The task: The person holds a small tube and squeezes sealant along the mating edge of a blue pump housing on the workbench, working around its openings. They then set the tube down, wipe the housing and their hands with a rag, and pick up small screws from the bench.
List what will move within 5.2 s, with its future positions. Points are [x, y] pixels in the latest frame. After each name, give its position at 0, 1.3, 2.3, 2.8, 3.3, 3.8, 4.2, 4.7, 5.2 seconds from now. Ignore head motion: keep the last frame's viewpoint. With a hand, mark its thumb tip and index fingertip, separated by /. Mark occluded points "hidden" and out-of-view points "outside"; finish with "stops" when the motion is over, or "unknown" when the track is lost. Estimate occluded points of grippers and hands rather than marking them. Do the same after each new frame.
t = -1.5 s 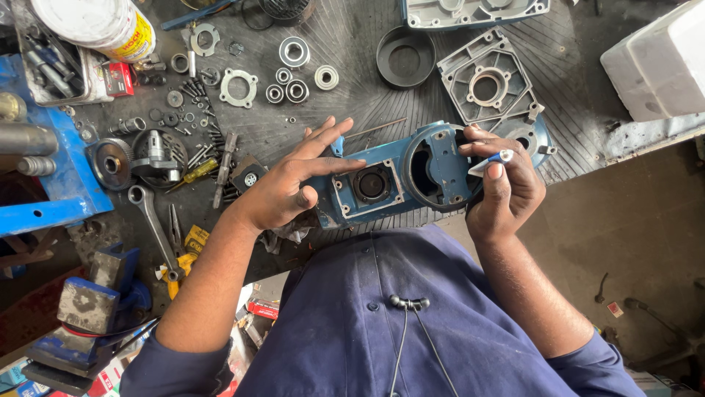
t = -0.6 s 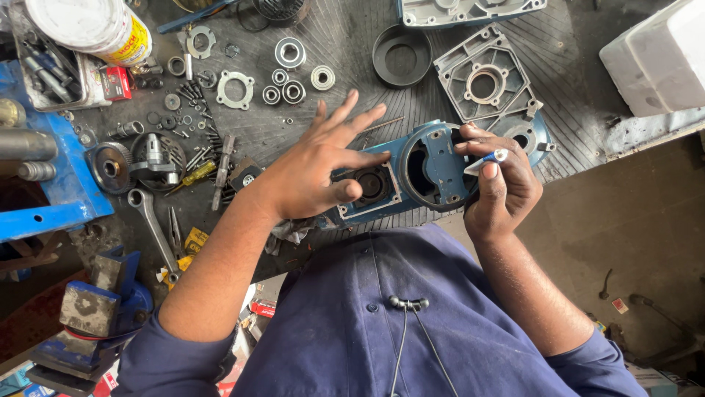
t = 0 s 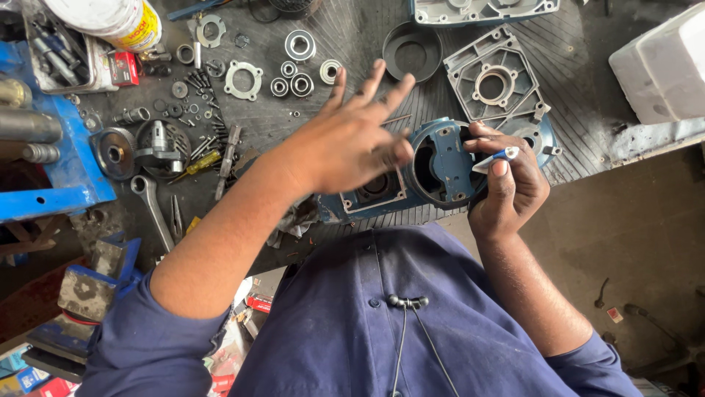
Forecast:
small blue and white sealant tube: [496, 159] [502, 156] [499, 157] [509, 168] [457, 248] [457, 258] [522, 195] [480, 133] [490, 125]
left hand: [409, 162]/[401, 146] [290, 172]/[358, 160] [307, 193]/[346, 160] [255, 199]/[285, 140] [211, 279]/[287, 249] [267, 271]/[318, 232] [315, 212]/[327, 153] [338, 221]/[330, 164] [340, 226]/[329, 166]
right hand: [497, 160]/[479, 144] [504, 160]/[487, 139] [501, 156]/[484, 138] [510, 173]/[494, 149] [454, 250]/[444, 236] [454, 260]/[445, 245] [520, 200]/[508, 184] [488, 136]/[471, 119] [488, 126]/[476, 112]

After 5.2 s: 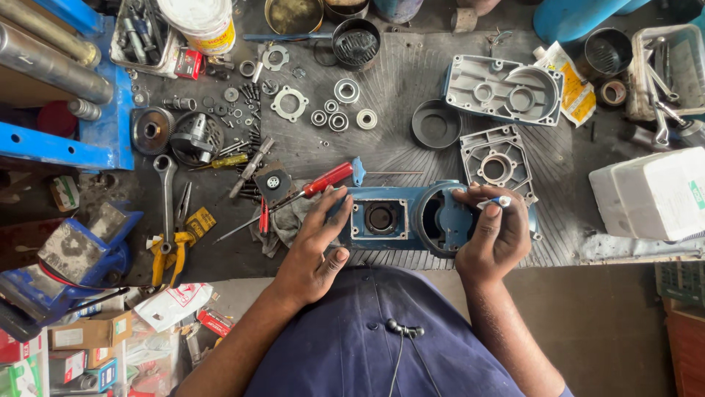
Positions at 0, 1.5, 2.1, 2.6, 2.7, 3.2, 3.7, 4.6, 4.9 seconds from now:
left hand: [349, 254]/[348, 200] [346, 280]/[347, 219] [352, 288]/[349, 234] [350, 288]/[348, 237] [354, 291]/[350, 235] [354, 273]/[358, 234] [358, 269]/[367, 233] [383, 274]/[396, 232] [388, 275]/[404, 233]

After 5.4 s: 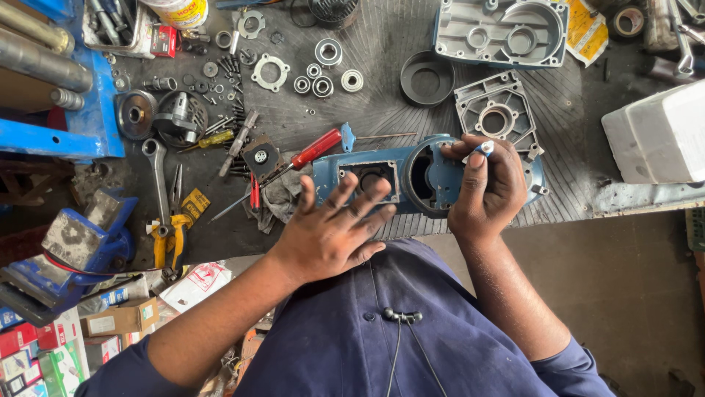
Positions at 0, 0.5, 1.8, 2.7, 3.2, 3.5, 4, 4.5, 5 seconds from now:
dirty grey rag: [280, 196] [280, 196] [280, 196] [280, 196] [280, 196] [280, 196] [287, 193] [293, 191] [298, 189]
left hand: [384, 243]/[395, 201] [390, 244]/[392, 205] [382, 207]/[393, 181] [358, 134]/[392, 163] [358, 136]/[396, 160] [359, 104]/[402, 156] [359, 162]/[394, 152] [317, 171]/[339, 130] [288, 194]/[289, 183]
right hand: [476, 152]/[466, 140] [475, 151]/[467, 139] [475, 153]/[466, 140] [477, 152]/[467, 139] [477, 151]/[468, 140] [478, 151]/[467, 139] [478, 153]/[467, 141] [480, 155]/[472, 141] [490, 153]/[478, 142]

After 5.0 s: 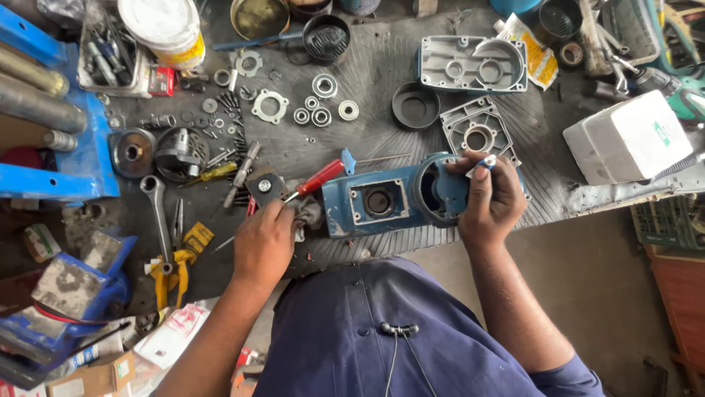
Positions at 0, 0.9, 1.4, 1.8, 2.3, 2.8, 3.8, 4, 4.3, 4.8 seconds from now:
small blue and white sealant tube: [483, 165] [430, 243] [431, 295] [412, 285] [500, 243] [494, 279] [485, 271] [484, 270] [480, 262] [477, 260]
dirty grey rag: [306, 213] [375, 306] [379, 338] [310, 259] [300, 230] stops
small white tube cap: hidden hidden hidden hidden hidden hidden hidden [524, 164] [507, 234] [491, 250]
left hand: [290, 220]/[292, 210] [365, 320]/[379, 302] [354, 349]/[371, 348] [279, 263]/[283, 257] [294, 257]/[291, 235] [494, 310]/[503, 267] [491, 278]/[497, 258] [491, 277]/[493, 259] [489, 269]/[491, 252] [492, 267]/[485, 251]
right hand: [483, 166]/[470, 158] [436, 259]/[411, 254] [432, 300]/[413, 291] [409, 295]/[410, 279] [496, 246]/[501, 233] [493, 282]/[498, 265] [520, 168]/[516, 147] [520, 165]/[519, 150] [511, 237]/[516, 227] [491, 255]/[499, 244]

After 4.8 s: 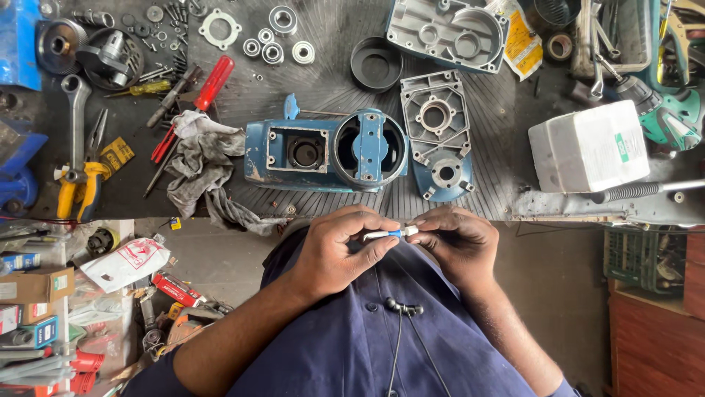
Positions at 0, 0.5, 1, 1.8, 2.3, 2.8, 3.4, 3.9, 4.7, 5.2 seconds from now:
small blue and white sealant tube: [384, 234] [387, 234] [395, 241] [400, 236] [489, 141] [484, 150] stops
blue pump housing: [326, 152] [326, 152] [326, 152] [326, 152] [326, 152] [332, 152] [336, 158] stops
left hand: [394, 243]/[393, 226] [397, 243]/[395, 228] [405, 250]/[405, 236] [400, 252]/[398, 231] [236, 137]/[295, 123] [224, 115]/[310, 137] [249, 107]/[320, 143] [279, 129]/[334, 145] [226, 96]/[308, 134] [236, 116]/[322, 130]
right hand: [410, 236]/[420, 226] [411, 237]/[414, 227] [412, 237]/[416, 239] [426, 227]/[415, 226] [494, 134]/[529, 119] [397, 187]/[424, 127] [405, 194]/[430, 132] [409, 202]/[425, 139] [408, 198]/[426, 137] [408, 195]/[426, 134]

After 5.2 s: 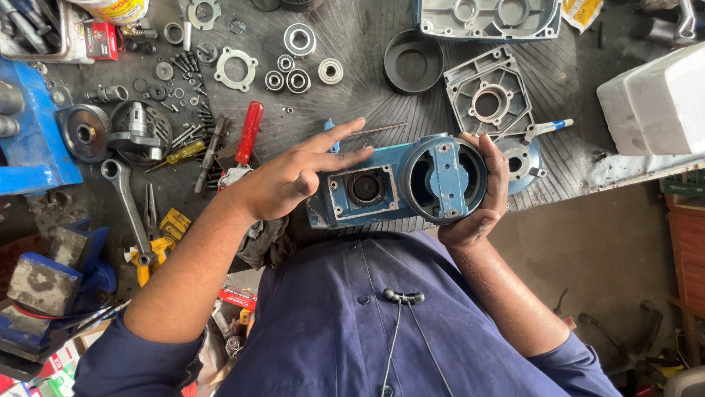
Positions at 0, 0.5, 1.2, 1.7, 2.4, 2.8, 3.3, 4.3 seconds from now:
dirty grey rag: [262, 234] [262, 234] [262, 234] [261, 219] [260, 207] [250, 231] stops
square metal cover plate: hidden hidden hidden hidden hidden hidden [240, 149] [315, 289]
left hand: [301, 190]/[371, 155] [394, 246]/[398, 133] [412, 251]/[385, 154] [317, 210]/[298, 160] [275, 237]/[272, 224] [219, 159]/[212, 143] [251, 152]/[236, 137] [288, 325]/[283, 336]
right hand: [491, 217]/[488, 133] [492, 216]/[488, 136] [488, 216]/[491, 132] [489, 215]/[493, 129] [490, 206]/[494, 122] [493, 205]/[492, 124] [530, 250]/[555, 186] [359, 269]/[342, 255]

